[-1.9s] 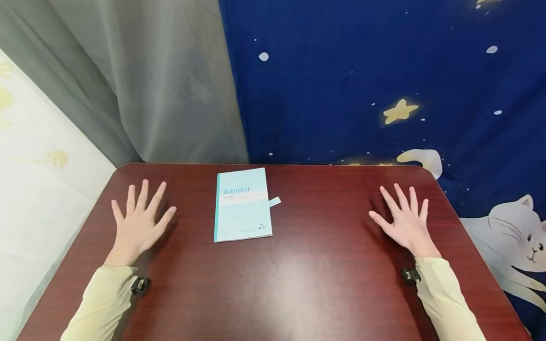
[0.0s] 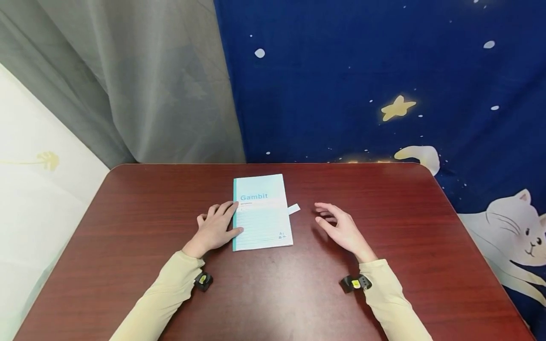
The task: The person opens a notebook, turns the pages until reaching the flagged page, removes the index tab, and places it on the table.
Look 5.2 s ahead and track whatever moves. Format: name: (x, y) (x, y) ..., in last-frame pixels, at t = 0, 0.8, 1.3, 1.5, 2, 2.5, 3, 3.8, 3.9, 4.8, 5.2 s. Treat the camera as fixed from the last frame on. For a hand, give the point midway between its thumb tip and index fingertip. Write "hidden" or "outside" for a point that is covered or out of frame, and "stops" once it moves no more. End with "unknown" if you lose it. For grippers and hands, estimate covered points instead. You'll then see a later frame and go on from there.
light blue Gambit notebook: (261, 211) (281, 210) (285, 209) (286, 209) (289, 205) (288, 204) (288, 205) (286, 205) (285, 204) (279, 205) (272, 205)
left hand: (231, 215) (254, 211) (254, 211) (254, 211) (257, 209) (256, 207) (256, 208) (257, 208) (257, 207) (236, 176) (223, 181)
right hand: (309, 213) (301, 211) (303, 209) (305, 208) (308, 202) (307, 196) (303, 194) (296, 193) (293, 193) (255, 201) (252, 209)

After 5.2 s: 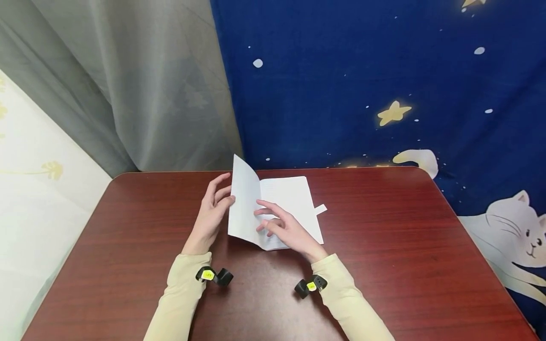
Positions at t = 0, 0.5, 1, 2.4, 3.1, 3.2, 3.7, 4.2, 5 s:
left hand: (223, 186) (214, 191) (214, 192) (218, 203) stops
right hand: (253, 213) (276, 210) (301, 208) (308, 212) (305, 210) (304, 209) (300, 205) (291, 203) (268, 203)

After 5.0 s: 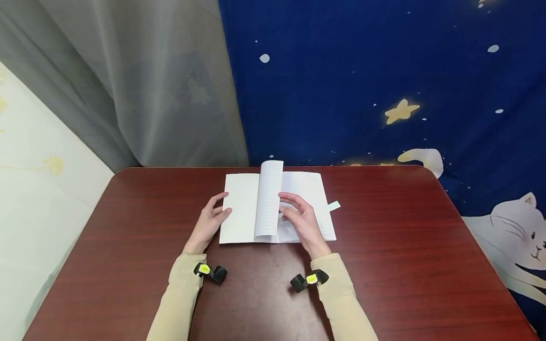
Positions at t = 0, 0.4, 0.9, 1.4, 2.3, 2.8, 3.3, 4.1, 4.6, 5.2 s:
right hand: (272, 201) (268, 201) (257, 203) (245, 205) (231, 212) (235, 212) (248, 207) (282, 200) (304, 204) (310, 209)

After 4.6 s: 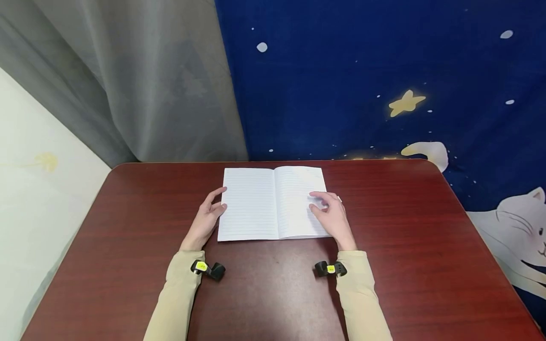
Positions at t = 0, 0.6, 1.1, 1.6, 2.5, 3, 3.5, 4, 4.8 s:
right hand: (304, 201) (310, 205) (309, 206) (310, 200) (306, 184) (294, 186) (273, 194) (251, 196) (229, 204)

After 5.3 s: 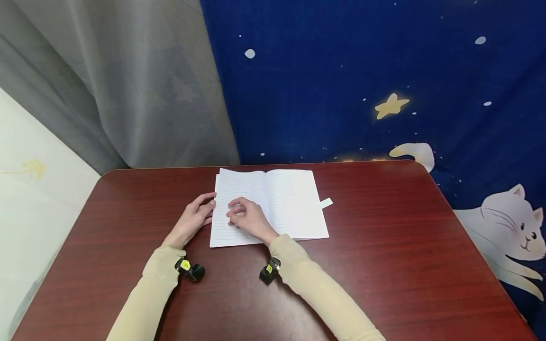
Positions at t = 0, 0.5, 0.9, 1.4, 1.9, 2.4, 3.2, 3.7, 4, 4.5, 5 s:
right hand: (221, 212) (230, 208) (244, 204) (269, 201) (286, 206) (300, 210) (307, 213) (304, 215) (302, 217) (294, 220) (293, 211)

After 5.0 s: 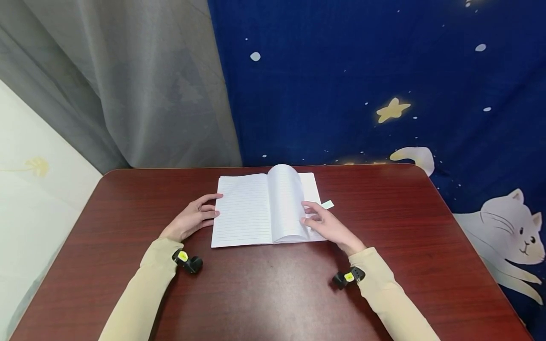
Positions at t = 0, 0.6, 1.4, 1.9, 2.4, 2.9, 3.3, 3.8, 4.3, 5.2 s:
right hand: (295, 213) (302, 203) (271, 194) (250, 201) (235, 206) (226, 214) (227, 217) (232, 219) (251, 212) (287, 203)

